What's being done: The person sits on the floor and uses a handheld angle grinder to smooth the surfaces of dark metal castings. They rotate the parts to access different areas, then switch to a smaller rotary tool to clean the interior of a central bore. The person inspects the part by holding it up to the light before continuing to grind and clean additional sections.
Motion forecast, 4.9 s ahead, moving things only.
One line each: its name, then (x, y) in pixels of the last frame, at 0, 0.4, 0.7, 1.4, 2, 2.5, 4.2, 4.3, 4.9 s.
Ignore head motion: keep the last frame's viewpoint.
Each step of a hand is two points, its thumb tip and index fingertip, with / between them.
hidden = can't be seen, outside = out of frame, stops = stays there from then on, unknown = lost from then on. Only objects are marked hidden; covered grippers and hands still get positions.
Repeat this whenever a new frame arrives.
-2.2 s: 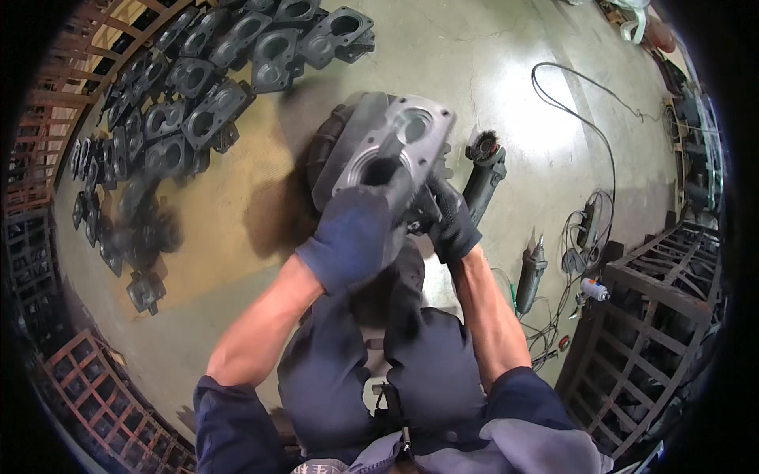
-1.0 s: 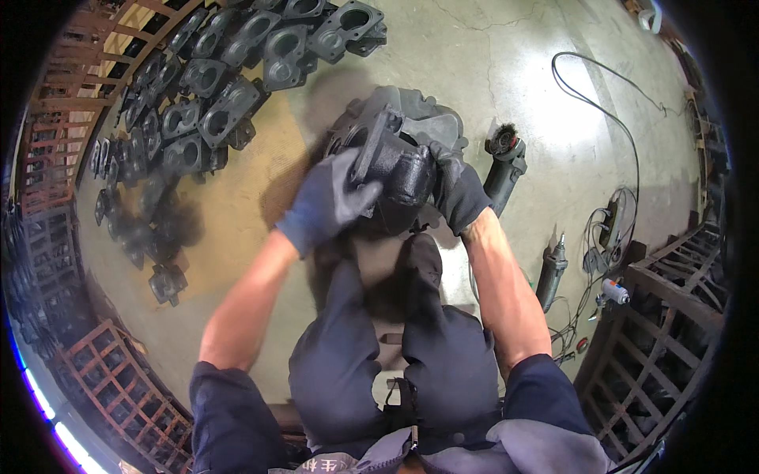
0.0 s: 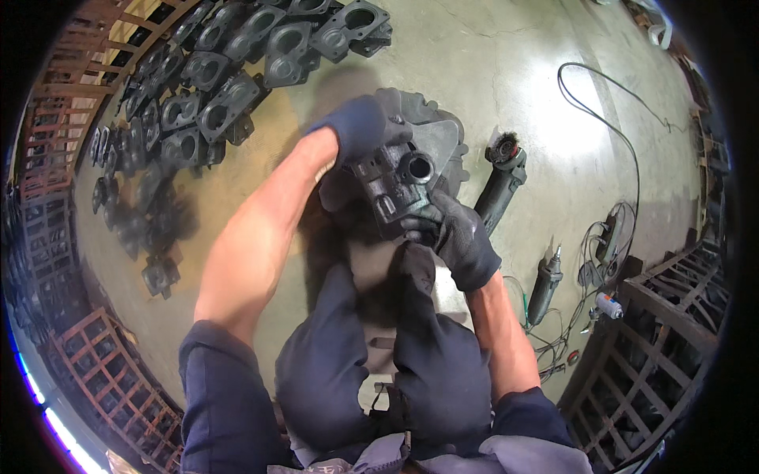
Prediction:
dark metal casting: (397, 180) (400, 161) (390, 163) stops
angle grinder: (498, 190) (498, 190) (514, 188) (685, 321) (595, 339) (516, 425) (555, 449) (546, 455) (472, 382)
left hand: (384, 134)/(398, 127) (384, 116)/(401, 108) (339, 133)/(341, 127) (609, 294)/(618, 228) (564, 248)/(544, 207) (555, 279)/(534, 237) (582, 302)/(581, 274) (583, 304)/(582, 276) (571, 279)/(569, 262)
right hand: (437, 199)/(417, 199) (499, 212)/(515, 217) (491, 195)/(496, 203) (652, 176)/(635, 140) (609, 155)/(568, 129) (588, 181)/(530, 157) (592, 197)/(548, 169) (585, 208)/(547, 174) (511, 222)/(519, 193)

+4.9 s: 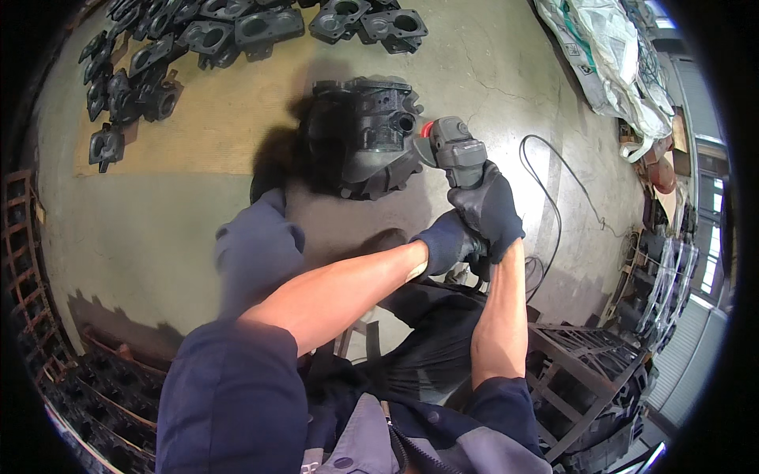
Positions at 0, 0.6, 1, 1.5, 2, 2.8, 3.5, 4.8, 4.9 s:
angle grinder: (466, 178) (448, 168) (449, 167) (446, 164) (449, 166) (448, 164) (445, 162) (453, 161) (452, 167)
left hand: (489, 251)/(489, 241) (480, 240)/(478, 234) (480, 236)/(478, 233) (480, 237)/(477, 233) (481, 237)/(477, 235) (475, 235)/(475, 230) (474, 234)/(473, 227) (479, 236)/(480, 227) (476, 244)/(478, 234)
right hand: (456, 190)/(465, 178) (441, 184)/(456, 166) (441, 181)/(457, 164) (438, 181)/(456, 161) (440, 180)/(458, 161) (438, 180)/(457, 160) (436, 173)/(455, 157) (446, 173)/(462, 160) (447, 179)/(463, 165)

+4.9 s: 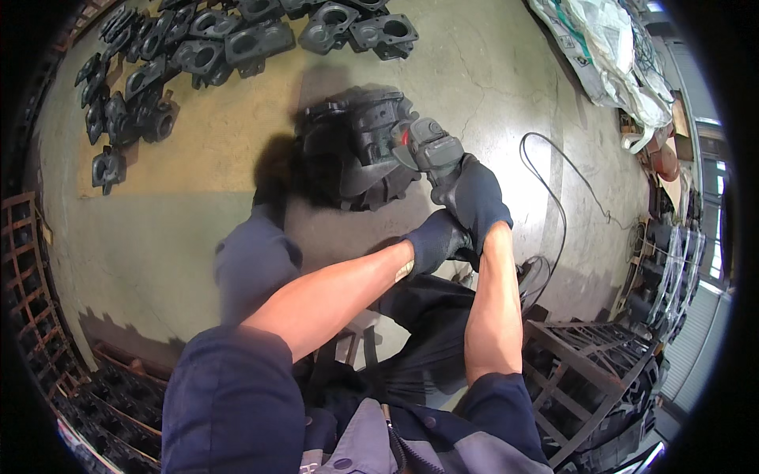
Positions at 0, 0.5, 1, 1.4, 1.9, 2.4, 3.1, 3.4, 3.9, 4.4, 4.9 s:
dark metal casting: (374, 129) (374, 129) (374, 129) (374, 129) (374, 129) (374, 129) (374, 129) (374, 129) (374, 133) (378, 163) (370, 149)
angle grinder: (448, 177) (452, 182) (452, 178) (457, 174) (460, 175) (490, 183) (539, 192) (464, 207) (444, 201) (436, 204) (432, 209)
left hand: (476, 253)/(478, 242) (480, 254)/(479, 245) (478, 250)/(480, 240) (482, 245)/(481, 239) (483, 249)/(485, 240) (493, 255)/(493, 239) (495, 234)/(489, 215) (438, 250)/(423, 231) (388, 104)/(400, 93) (395, 134)/(389, 119) (390, 120)/(389, 110)
right hand: (443, 189)/(460, 173) (443, 199)/(461, 178) (443, 194)/(463, 174) (449, 188)/(466, 173) (452, 189)/(469, 174) (472, 191)/(484, 180) (529, 190)/(525, 174) (466, 202)/(457, 194) (448, 199)/(439, 195) (438, 200)/(432, 194) (431, 243)/(436, 247)

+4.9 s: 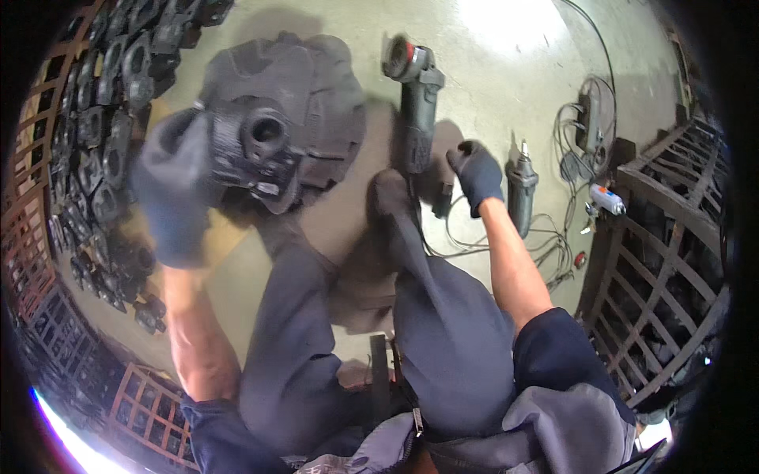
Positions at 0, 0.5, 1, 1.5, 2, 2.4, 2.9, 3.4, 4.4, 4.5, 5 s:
dark metal casting: (255, 148) (259, 138) (280, 125) (283, 124) (279, 126) (280, 125) (276, 130) (274, 115) (187, 348) (115, 453) hidden
small black flashlight: (444, 198) (448, 207) (515, 183) (275, 130) (251, 110) (212, 130) (227, 118) (306, 8) hidden hidden hidden
left hand: (208, 125)/(206, 108) (212, 108)/(222, 113) (223, 99)/(230, 98) (224, 94)/(234, 87) (223, 95)/(231, 84) (224, 92)/(230, 82) (223, 93)/(233, 94) (226, 98)/(232, 100) unknown
right hand: (453, 153)/(465, 150) (446, 194)/(458, 188) (529, 150)/(488, 101) (321, 147)/(303, 85) (284, 102)/(276, 77) (241, 100)/(237, 85) (247, 121)/(246, 88) outside/(394, 2) (249, 307)/(207, 244) unknown

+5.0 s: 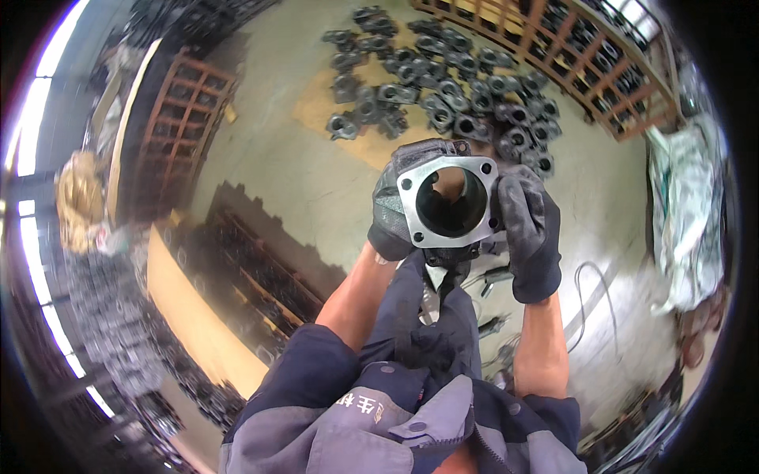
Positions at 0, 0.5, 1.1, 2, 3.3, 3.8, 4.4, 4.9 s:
dark metal casting: (448, 204) (263, 206) (168, 223) (151, 232) (141, 277) (140, 267) (139, 251) (146, 255)
left hand: (451, 196)/(449, 168) (285, 190)/(261, 169) (158, 229)/(162, 208) (160, 208)/(158, 207) (146, 257)/(149, 255) (142, 257)/(145, 251) (148, 280)/(143, 273) (146, 286)/(154, 280)
right hand: (504, 190)/(496, 195) (251, 174)/(260, 170) (163, 190)/(160, 188) (133, 214)/(135, 213) (121, 263)/(120, 265) (122, 250)/(120, 254) (133, 232)/(127, 236) (136, 232)/(142, 236)

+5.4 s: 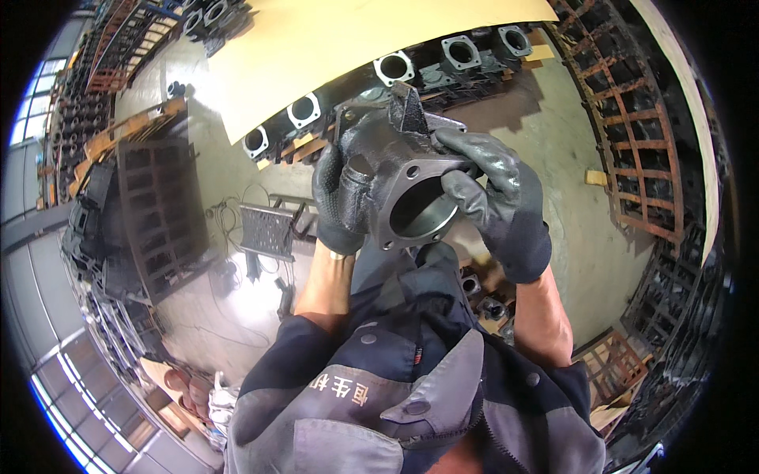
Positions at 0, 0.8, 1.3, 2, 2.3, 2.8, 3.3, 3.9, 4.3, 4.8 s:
dark metal casting: (397, 172) (354, 167) (339, 159) (231, 191) (248, 223) (243, 253) (248, 284) (205, 313) (180, 287) (166, 253)
left hand: (346, 151)/(362, 128) (335, 164)/(322, 131) (273, 162)/(289, 137) (192, 205)/(204, 184) (225, 254)/(224, 237) (250, 286)/(237, 282) (234, 312)/(242, 302) (198, 335)/(200, 323) (177, 310)/(175, 302) (163, 265)/(167, 260)
right hand: (447, 181)/(447, 138) (405, 179)/(400, 136) (418, 136)/(396, 121) (248, 184)/(240, 147) (246, 181)/(233, 171) (215, 200)/(222, 225) (229, 239)/(243, 260) (194, 277)/(200, 281) (174, 251)/(186, 270) (161, 238)/(162, 246)

